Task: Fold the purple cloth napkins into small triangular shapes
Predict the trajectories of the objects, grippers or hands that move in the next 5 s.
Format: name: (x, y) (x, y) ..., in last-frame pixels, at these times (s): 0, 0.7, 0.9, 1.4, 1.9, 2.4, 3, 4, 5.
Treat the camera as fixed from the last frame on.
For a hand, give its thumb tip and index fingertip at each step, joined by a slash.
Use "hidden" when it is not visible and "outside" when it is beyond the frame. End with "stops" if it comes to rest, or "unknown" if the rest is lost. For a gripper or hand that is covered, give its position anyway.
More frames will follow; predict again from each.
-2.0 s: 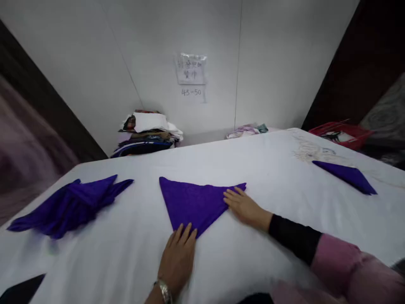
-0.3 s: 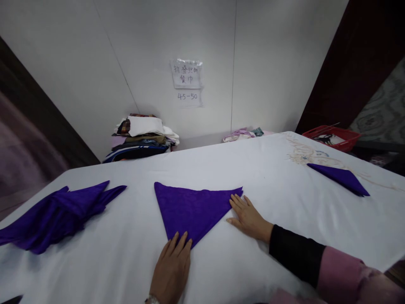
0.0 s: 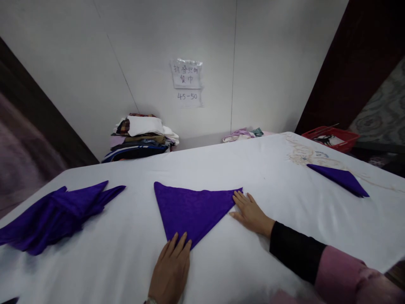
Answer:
left hand: (185, 256)/(192, 241) (182, 255)/(188, 243) (181, 255)/(186, 245) (175, 261)/(184, 246) (197, 243)/(196, 230) (227, 235)/(220, 213) (226, 234)/(221, 212) (228, 235)/(221, 213) (229, 236)/(222, 213)
right hand: (231, 213)/(231, 197) (230, 216)/(230, 199) (230, 217)/(230, 200) (232, 217)/(230, 201) (233, 216)/(232, 200) (237, 212)/(234, 197) (216, 219)/(214, 198) (226, 195)/(228, 182) (204, 215)/(201, 199)

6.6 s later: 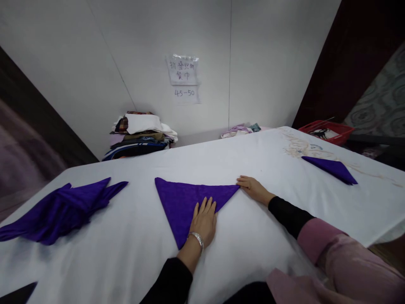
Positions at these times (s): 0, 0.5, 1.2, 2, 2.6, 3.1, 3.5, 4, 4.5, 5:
purple triangular cloth napkin: (187, 203) (187, 203) (190, 207) (190, 207) (190, 207) (192, 206) stops
left hand: (216, 214)/(216, 203) (217, 214)/(216, 202) (219, 218)/(218, 202) (185, 201)/(177, 191) (166, 179)/(161, 175) (154, 179)/(157, 175) (154, 180)/(158, 176) (156, 182)/(159, 181) (150, 191)/(152, 186) (171, 219)/(180, 211)
right hand: (240, 185)/(234, 185) (226, 209)/(218, 196) (215, 220)/(208, 202) unknown

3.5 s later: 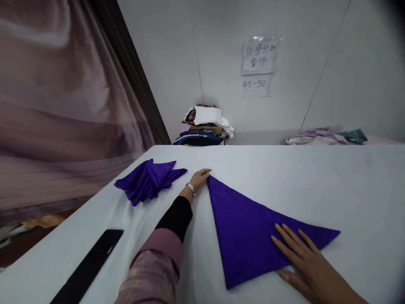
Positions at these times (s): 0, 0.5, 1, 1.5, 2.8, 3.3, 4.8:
purple triangular cloth napkin: (251, 231) (251, 232) (249, 229) (249, 227) (252, 242) (251, 239) (277, 225)
left hand: (209, 174)/(212, 171) (210, 176)/(212, 175) (204, 185)/(206, 179) (221, 230)/(232, 224) (222, 272)/(246, 256) outside (241, 230)/(242, 216)

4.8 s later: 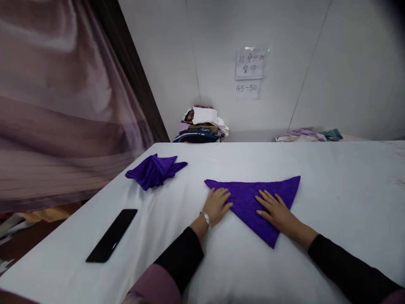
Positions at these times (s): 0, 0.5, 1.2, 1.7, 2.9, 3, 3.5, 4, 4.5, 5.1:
left hand: (232, 204)/(233, 195) (205, 186)/(206, 171) (210, 181)/(211, 177) (210, 181)/(211, 180) (241, 204)/(240, 189) stops

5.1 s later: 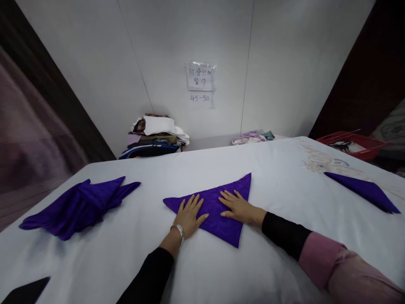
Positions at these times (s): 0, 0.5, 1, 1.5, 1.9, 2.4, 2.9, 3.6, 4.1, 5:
purple triangular cloth napkin: (218, 209) (218, 209) (218, 209) (218, 209) (218, 210) (218, 208) (211, 211) (209, 213) stops
right hand: (221, 216)/(218, 198) (234, 190)/(233, 180) (239, 184)/(239, 175) (228, 225)/(222, 205) (232, 260)/(222, 230) (235, 247)/(223, 230) (239, 245)/(226, 232) (241, 230)/(233, 212) (237, 208)/(232, 194) (237, 174)/(238, 177)

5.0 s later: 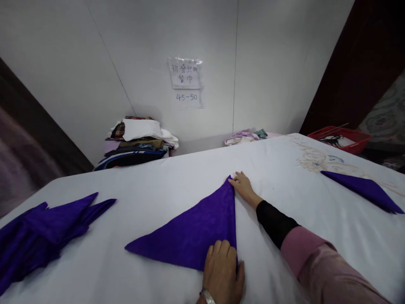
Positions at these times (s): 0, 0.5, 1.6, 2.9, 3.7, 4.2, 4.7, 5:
purple triangular cloth napkin: (196, 231) (197, 232) (199, 233) (200, 230) (200, 231) (201, 231) (206, 224) (209, 223)
left hand: (238, 262)/(236, 264) (233, 265)/(237, 268) (233, 268)/(235, 271) (216, 284)/(222, 286) (215, 287)/(221, 287) (216, 286)/(221, 284) (211, 284)/(220, 282) (199, 281)/(210, 277)
right hand: (230, 180)/(231, 184) (232, 183)/(232, 186) (235, 181)/(234, 184) (236, 182)/(237, 185) (239, 185)/(238, 187) (239, 185)/(239, 186) (250, 187)/(247, 188) (258, 195)/(256, 196)

